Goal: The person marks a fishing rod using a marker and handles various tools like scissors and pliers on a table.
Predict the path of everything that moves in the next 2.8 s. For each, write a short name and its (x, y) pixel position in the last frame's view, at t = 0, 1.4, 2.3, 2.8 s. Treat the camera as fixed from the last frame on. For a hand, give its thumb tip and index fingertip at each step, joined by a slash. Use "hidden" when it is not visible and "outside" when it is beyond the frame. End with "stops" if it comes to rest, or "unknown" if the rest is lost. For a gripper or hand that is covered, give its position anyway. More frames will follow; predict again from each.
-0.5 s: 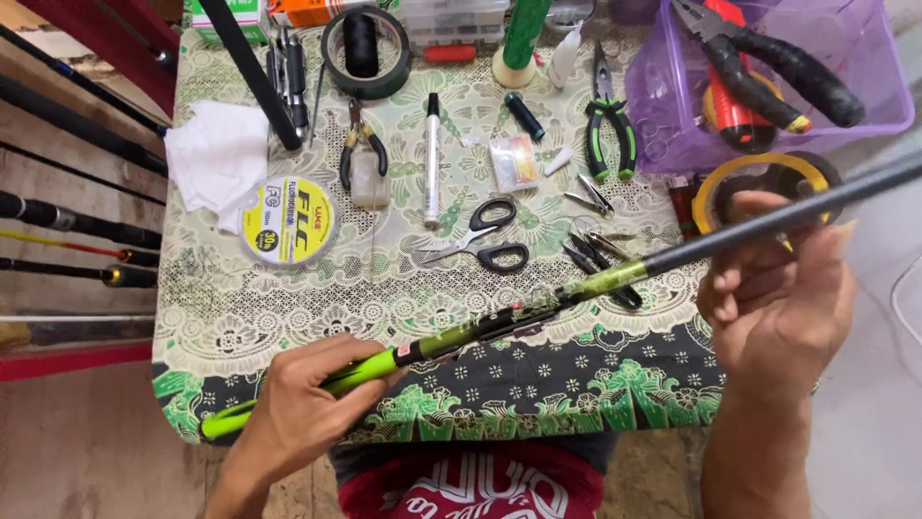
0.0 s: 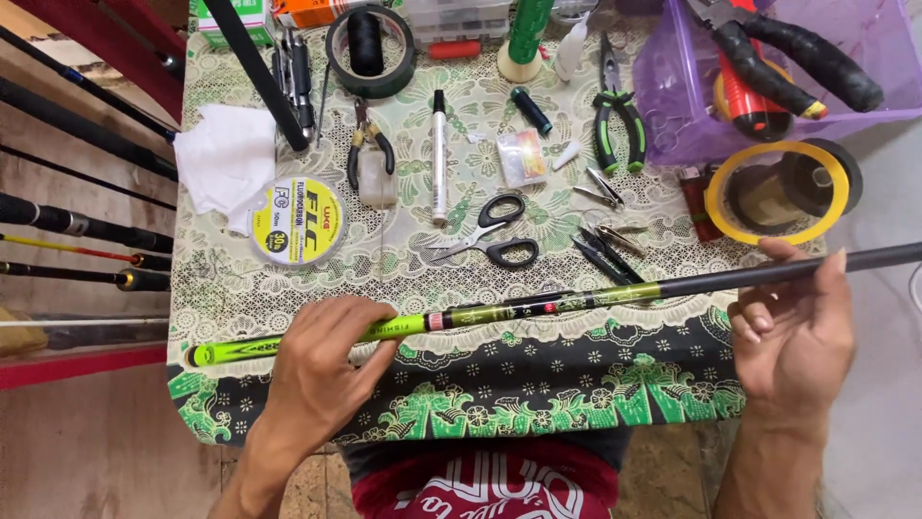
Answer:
green and black fishing rod: (576, 301) (540, 346) (509, 361) (551, 344)
left hand: (394, 336)/(390, 313) (377, 416)/(378, 395) (347, 430)/(338, 410) (395, 375)/(399, 350)
right hand: (839, 256)/(763, 250) (761, 278)/(719, 280) (751, 288)/(699, 278) (834, 339)/(838, 328)

